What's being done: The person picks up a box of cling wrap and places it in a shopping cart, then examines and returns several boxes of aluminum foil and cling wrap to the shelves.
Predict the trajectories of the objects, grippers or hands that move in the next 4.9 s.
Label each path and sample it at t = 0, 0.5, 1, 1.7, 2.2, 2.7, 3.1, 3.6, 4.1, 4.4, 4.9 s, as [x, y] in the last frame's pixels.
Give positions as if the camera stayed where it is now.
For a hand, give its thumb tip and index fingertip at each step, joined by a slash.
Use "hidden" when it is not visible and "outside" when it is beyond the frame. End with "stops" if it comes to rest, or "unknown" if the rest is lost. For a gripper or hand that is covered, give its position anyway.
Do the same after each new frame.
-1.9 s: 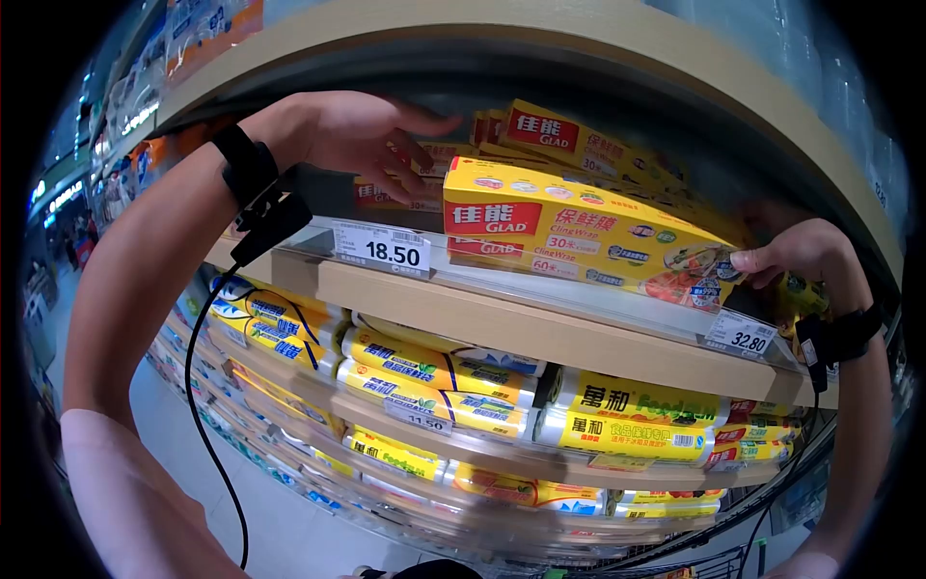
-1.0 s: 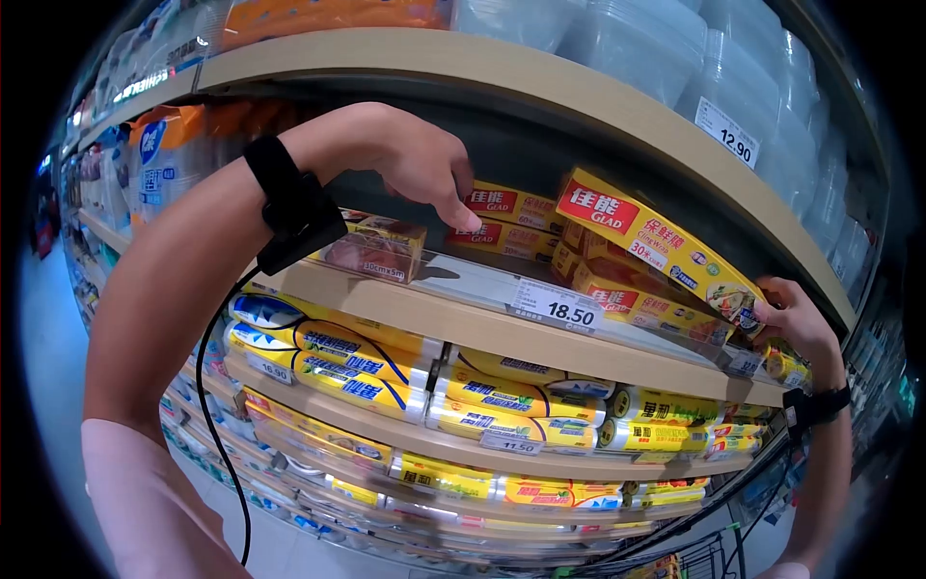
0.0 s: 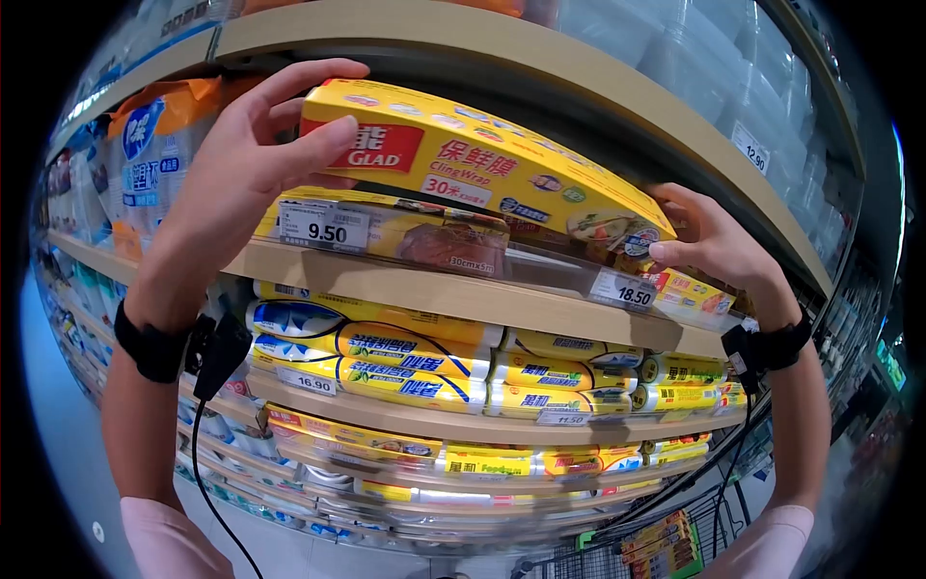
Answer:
yellow Glad 30 m cling wrap box: [499, 164] [301, 156] [297, 193] [313, 208] [290, 199] [279, 213] [294, 214] [401, 187] [565, 227] [533, 218] [488, 200]
yellow Glad 60 m cling wrap box: [556, 198] [556, 198] [556, 198] [563, 199] [536, 180] [510, 142] [588, 148] [702, 219] [808, 274] [827, 290] [802, 279]
left hand: [348, 132]/[363, 79] [141, 205]/[153, 153] [142, 238]/[149, 186] [140, 250]/[146, 201] [127, 250]/[136, 207] [117, 260]/[130, 220] [126, 259]/[143, 217] [166, 208]/[187, 170] [422, 137]/[414, 123] [382, 126]/[385, 112] [315, 159]/[318, 141]
right hand: [653, 245]/[641, 202] [570, 209]/[541, 168] [530, 195]/[512, 161] [553, 208]/[537, 164] [539, 192]/[528, 147] [524, 180]/[514, 113] [574, 196]/[572, 158] [683, 249]/[699, 206] [798, 300]/[805, 277] [814, 322]/[822, 292] [808, 320]/[822, 283]

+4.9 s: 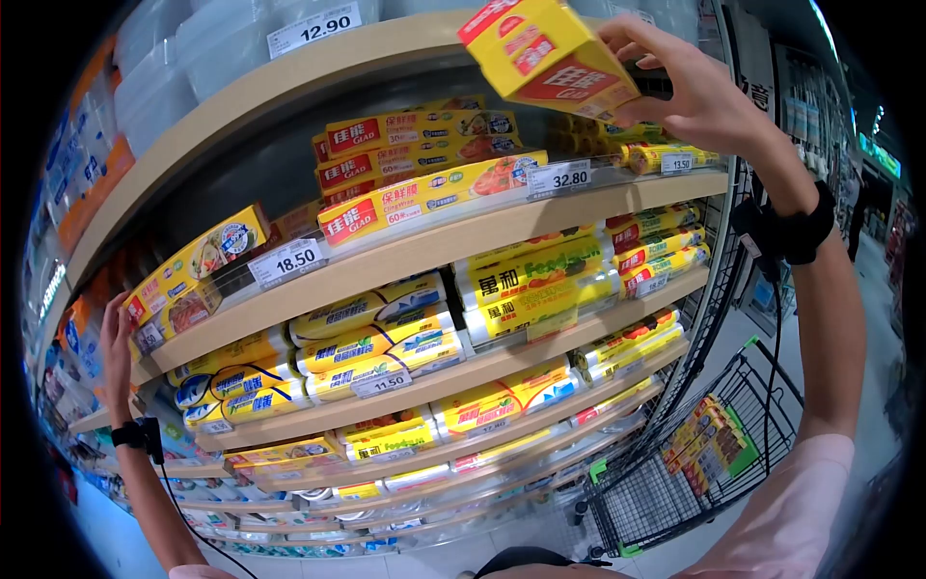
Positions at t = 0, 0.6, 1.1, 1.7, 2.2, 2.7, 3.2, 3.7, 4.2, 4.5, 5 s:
yellow Glad 30 m cling wrap box: [195, 265] [174, 273] stops
yellow Glad 60 m cling wrap box: [564, 65] [594, 85] [577, 86] [523, 120] [546, 177] [550, 174] [546, 175] [568, 174] [554, 176] [552, 176] [546, 178]
yellow Glad 60 m cling wrap box: [431, 195] [431, 195] [431, 195] [433, 196] [329, 234] stops
left hand: [123, 310]/[126, 294] [93, 314]/[89, 304] [359, 178]/[352, 169] [350, 200]/[352, 192] [458, 177]/[451, 163] [463, 181]/[452, 175] [469, 183]/[458, 183] [473, 185]/[459, 175] [460, 156]/[444, 171] [449, 157]/[435, 169] [359, 182]/[351, 170]
right hand: [620, 110]/[590, 42] [651, 113]/[625, 55] [640, 103]/[610, 55] [547, 122]/[523, 91] [567, 132]/[560, 136] [640, 154]/[636, 142] [644, 154]/[642, 141] [677, 136]/[673, 132] [670, 139]/[669, 141] [655, 125]/[647, 122] [626, 149]/[620, 142]

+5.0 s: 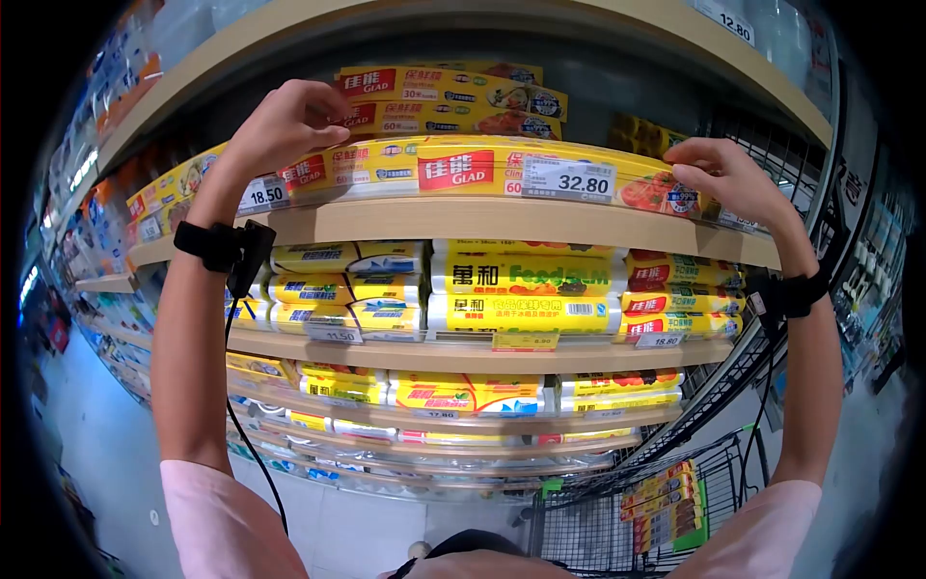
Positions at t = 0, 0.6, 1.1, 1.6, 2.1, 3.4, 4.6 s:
yellow Glad 60 m cling wrap box: [379, 165] [390, 164] [402, 162] [441, 148] [505, 136] [475, 134] [321, 114]
left hand: [346, 130]/[346, 116] [321, 157]/[308, 144] [331, 161]/[318, 148] [375, 155]/[362, 143] [421, 128]/[402, 135] [375, 145]/[352, 149] [203, 156]/[197, 106]
right hand: [674, 171]/[674, 163] [646, 159]/[644, 151] [659, 159]/[659, 154] [660, 142]/[658, 141] [623, 142]/[627, 136] [619, 137]/[614, 127] [454, 125]/[485, 120]

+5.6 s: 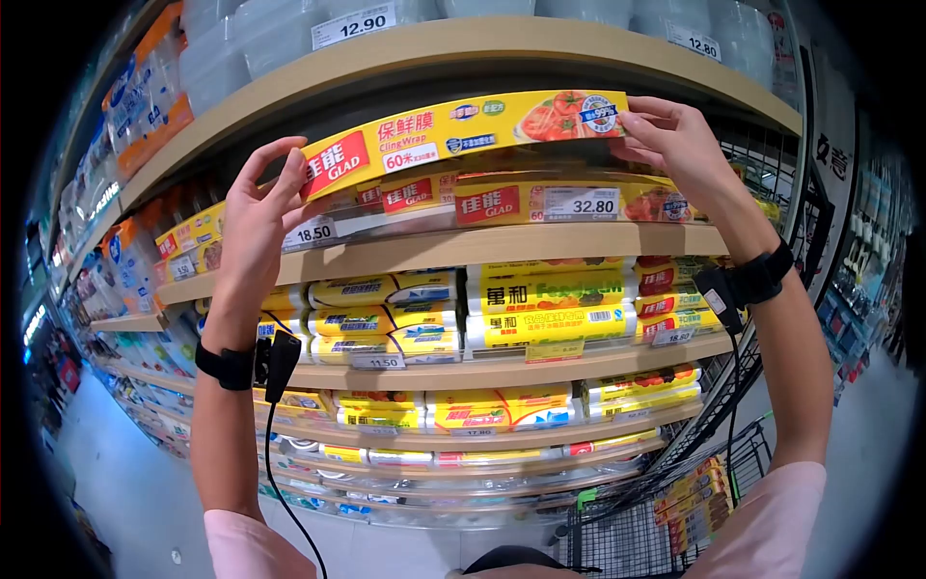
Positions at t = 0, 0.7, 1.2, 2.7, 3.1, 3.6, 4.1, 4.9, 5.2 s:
yellow Glad 60 m cling wrap box: [463, 127] [578, 124] [592, 127] [570, 159] [568, 161] [577, 160] [589, 161] stops
left hand: [295, 149]/[311, 149] [461, 112]/[452, 106] [483, 107]/[475, 140] [476, 170]/[470, 141] [456, 143]/[461, 142] [461, 167]/[456, 142] [403, 169]/[405, 148] [469, 178]/[464, 144] [419, 163]/[417, 131]
right hand: [621, 111]/[616, 103] [733, 133]/[710, 144] [723, 137]/[715, 167] [687, 175]/[684, 149] [695, 160]/[682, 150] [694, 161]/[683, 149] [666, 159]/[660, 135] [664, 175]/[660, 147] [663, 165]/[660, 136]

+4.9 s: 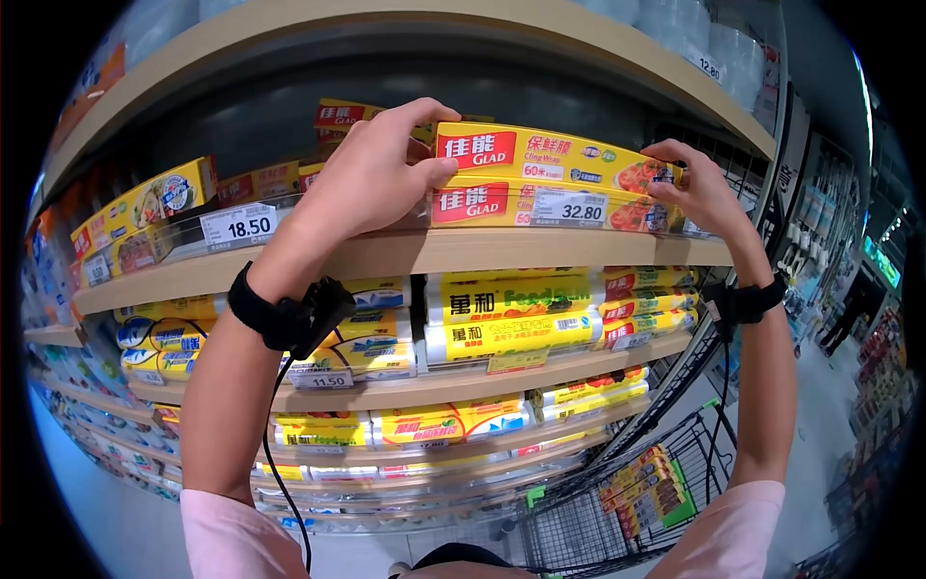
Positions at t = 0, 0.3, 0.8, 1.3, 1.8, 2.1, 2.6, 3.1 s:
yellow Glad 30 m cling wrap box: [139, 207] [139, 207] [139, 207] [139, 207] [139, 207] [130, 214] [134, 215] [175, 193]
yellow Glad 60 m cling wrap box: [564, 158] [562, 157] [519, 159] stops
left hand: [457, 168]/[450, 127] [401, 143]/[399, 103] [228, 200]/[230, 179] [179, 249]/[177, 229] [87, 242]/[83, 229] [78, 258]/[75, 243] [77, 265]/[78, 258] [109, 238]/[100, 211]
right hand: [652, 186]/[649, 157] [654, 176]/[652, 147] [444, 110]/[446, 86] [351, 185]/[338, 153] [320, 186]/[319, 151] [202, 179]/[234, 132] [171, 188]/[208, 155] [244, 164]/[275, 131]

